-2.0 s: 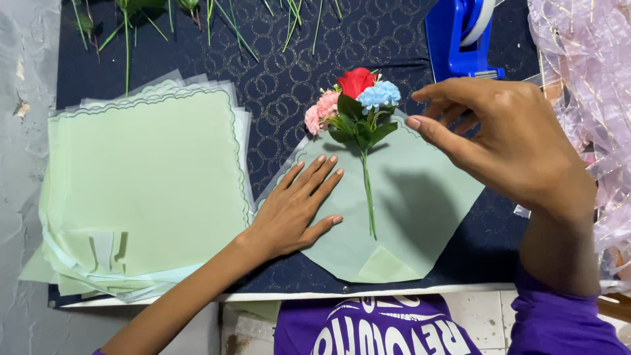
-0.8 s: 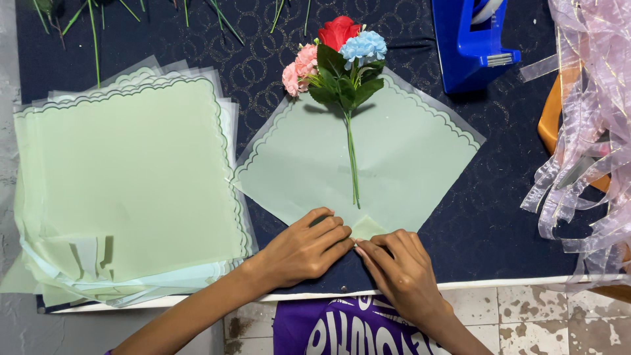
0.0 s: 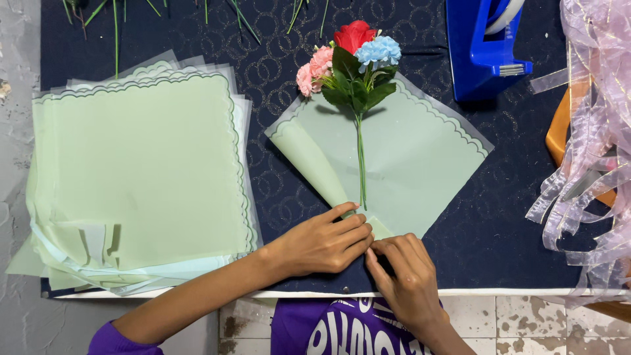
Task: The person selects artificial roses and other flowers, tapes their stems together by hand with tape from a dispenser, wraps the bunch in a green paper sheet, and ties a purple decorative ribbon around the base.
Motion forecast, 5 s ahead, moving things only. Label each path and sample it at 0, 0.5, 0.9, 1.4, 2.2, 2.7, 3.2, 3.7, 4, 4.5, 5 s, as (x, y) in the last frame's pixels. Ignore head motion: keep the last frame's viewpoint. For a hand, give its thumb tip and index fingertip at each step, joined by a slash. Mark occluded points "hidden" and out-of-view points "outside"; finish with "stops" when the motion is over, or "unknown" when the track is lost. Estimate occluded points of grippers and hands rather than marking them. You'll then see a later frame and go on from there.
artificial flower bunch: (352, 79) (352, 79) (352, 79) (352, 79) (352, 79) (366, 72) (369, 80) (355, 81) (350, 84) (348, 84) (344, 85)
green wrapping paper sheet: (375, 161) (382, 160) (389, 158) (391, 156) (391, 155) (397, 164) (401, 167) (399, 166) (397, 166) (395, 166) (392, 167)
left hand: (366, 237)/(368, 234) (378, 230)/(364, 238) (380, 238)/(376, 236) (379, 234)/(375, 236) (376, 232)/(381, 235) (350, 120)/(361, 103) (323, 101)/(349, 85) (315, 128)/(318, 123) (322, 121)/(318, 122) (311, 134)/(315, 124) (286, 108)/(303, 116)
right hand: (368, 250)/(372, 249) (373, 249)/(378, 251) (380, 246)/(383, 252) (380, 250)/(384, 254) (382, 249)/(384, 254) (392, 258)/(395, 261) (405, 258)/(406, 261) (407, 258)/(407, 261) (409, 257)/(410, 262) stops

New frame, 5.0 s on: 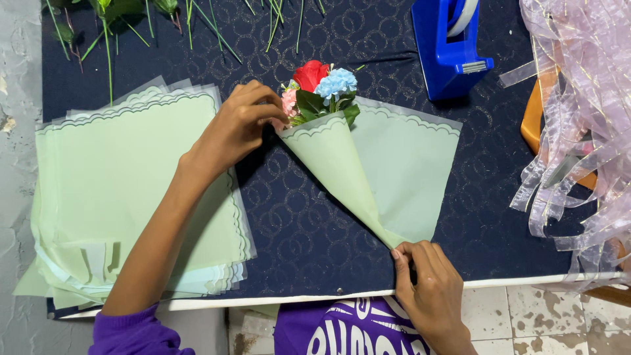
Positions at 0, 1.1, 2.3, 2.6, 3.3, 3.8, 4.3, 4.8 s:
artificial flower bunch: (319, 95) (338, 88) (340, 87) (331, 93) stops
green wrapping paper sheet: (373, 168) (382, 164) (391, 164) (384, 161) (384, 162) (383, 161) (382, 169) (383, 166)
left hand: (267, 119)/(283, 126) (301, 118)/(287, 104) (334, 112)/(325, 119) (389, 231)/(395, 226) (386, 227)/(395, 231) (384, 230)/(395, 235) (380, 231)/(393, 240) (379, 234)/(394, 240)
right hand: (398, 251)/(399, 257) (403, 251)/(399, 257) (405, 247)/(406, 252) (405, 251)/(406, 255) (400, 253)/(404, 252) (401, 250)/(404, 247) (479, 52)/(476, 58) (482, 59)/(477, 69)

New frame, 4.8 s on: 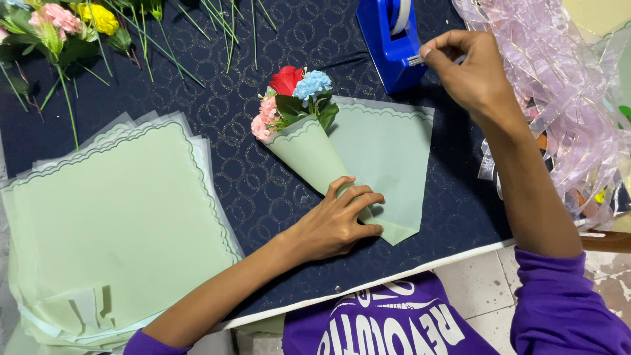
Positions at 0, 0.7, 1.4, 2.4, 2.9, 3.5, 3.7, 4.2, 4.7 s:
artificial flower bunch: (293, 101) (293, 101) (293, 101) (293, 101) (293, 101) (300, 99) (298, 103) (299, 107) (317, 97)
green wrapping paper sheet: (355, 161) (354, 158) (355, 153) (356, 153) (355, 155) (365, 163) (356, 168) (358, 175) (369, 170)
piece of clear tape: (416, 53) (415, 69) (370, 190) (371, 188) hidden hidden hidden hidden hidden
left hand: (364, 225)/(378, 228) (372, 223)/(376, 226) (377, 220)/(378, 222) (378, 221)/(378, 221) (379, 223)/(379, 221) (307, 137)/(299, 117) (297, 132)/(289, 122) (302, 148)/(305, 144) (329, 123)/(333, 126)
right hand: (423, 48)/(421, 58) (415, 74)/(415, 79) (386, 201)/(384, 206) (389, 197)/(391, 195) (388, 203)/(405, 202) (400, 214)/(446, 174) (399, 224)/(434, 196) (381, 235)/(407, 198) (415, 219)/(420, 193)

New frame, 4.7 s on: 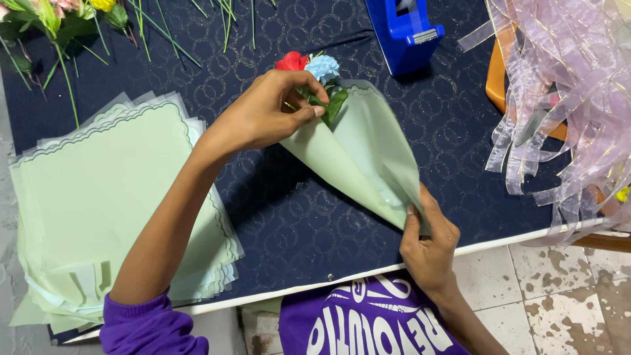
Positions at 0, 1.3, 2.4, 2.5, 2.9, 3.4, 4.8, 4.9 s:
artificial flower bunch: (314, 79) (301, 120) (287, 118) (288, 117) (269, 101) (261, 98) (263, 95) (264, 93)
green wrapping paper sheet: (363, 158) (367, 181) (351, 187) (350, 189) (343, 178) (340, 164) (337, 170) (337, 169)
left hand: (320, 107)/(324, 109) (290, 154)/(305, 146) (317, 156)/(302, 153) (323, 153)/(305, 152) (304, 145)/(305, 138) (302, 141)/(295, 127) (305, 143)/(300, 116) (303, 140)/(297, 115)
right hand: (411, 210)/(417, 184) (430, 205)/(423, 189) (424, 237)/(397, 212) (416, 231)/(395, 214) (431, 215)/(419, 200) (436, 213)/(419, 209) (405, 196)/(411, 173) (404, 193)/(409, 176)

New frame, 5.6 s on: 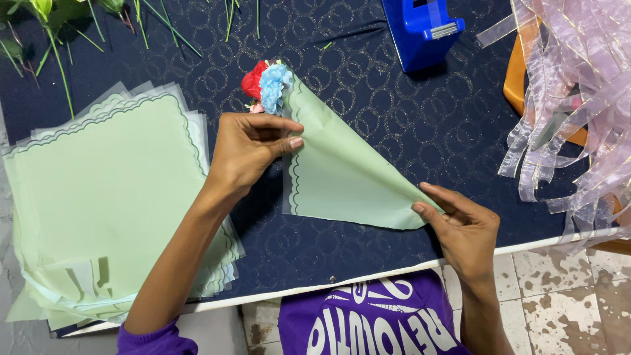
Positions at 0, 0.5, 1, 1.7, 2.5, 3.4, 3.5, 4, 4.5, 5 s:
artificial flower bunch: (269, 90) (267, 72) (295, 120) (301, 108) (290, 96) (257, 77) (251, 72) (247, 68) (245, 71) (255, 81)
green wrapping paper sheet: (341, 170) (328, 169) (338, 226) (346, 212) (349, 188) (347, 165) (347, 161) (349, 160) (345, 152) (343, 153)
left hand: (305, 143)/(297, 129) (297, 140)/(292, 132) (290, 193)/(317, 190) (330, 166)/(328, 136) (318, 136)/(306, 119) (283, 130)/(269, 102) (279, 127)/(265, 98) (279, 119)/(262, 91) (281, 122)/(265, 95) (285, 119)/(273, 101)
right hand: (415, 206)/(424, 185) (396, 254)/(395, 208) (355, 182)/(361, 125) (351, 217)/(364, 157) (384, 219)/(387, 162) (437, 195)/(441, 182) (438, 193)/(443, 179) (462, 179)/(457, 163) (455, 167)/(456, 154) (441, 174)/(443, 160)

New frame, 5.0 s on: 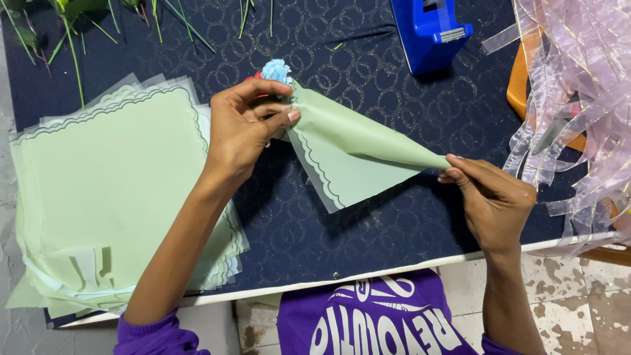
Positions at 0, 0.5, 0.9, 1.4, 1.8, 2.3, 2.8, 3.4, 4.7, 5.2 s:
artificial flower bunch: (273, 73) (288, 77) (296, 108) (260, 105) (254, 108) (272, 106) (274, 104) (268, 115) (263, 116) (280, 110)
green wrapping paper sheet: (355, 146) (438, 142) (442, 185) (390, 161) (362, 168) (361, 165) (356, 163) (349, 162) (347, 163) (345, 172)
left hand: (300, 111)/(290, 93) (331, 124)/(312, 105) (323, 166)/(317, 134) (294, 152)/(281, 126) (285, 153)/(275, 128) (302, 150)/(298, 128) (304, 141)/(296, 118) (279, 148)/(275, 148) (293, 158)/(288, 159) (305, 145)/(301, 143)
right hand: (449, 169)/(451, 156) (373, 191)/(393, 149) (406, 177)/(412, 143) (474, 176)/(437, 151) (455, 190)/(443, 160) (448, 190)/(432, 184) (446, 202)/(437, 204) (448, 199)/(435, 199) (446, 223)/(442, 222) (418, 238)/(414, 237)

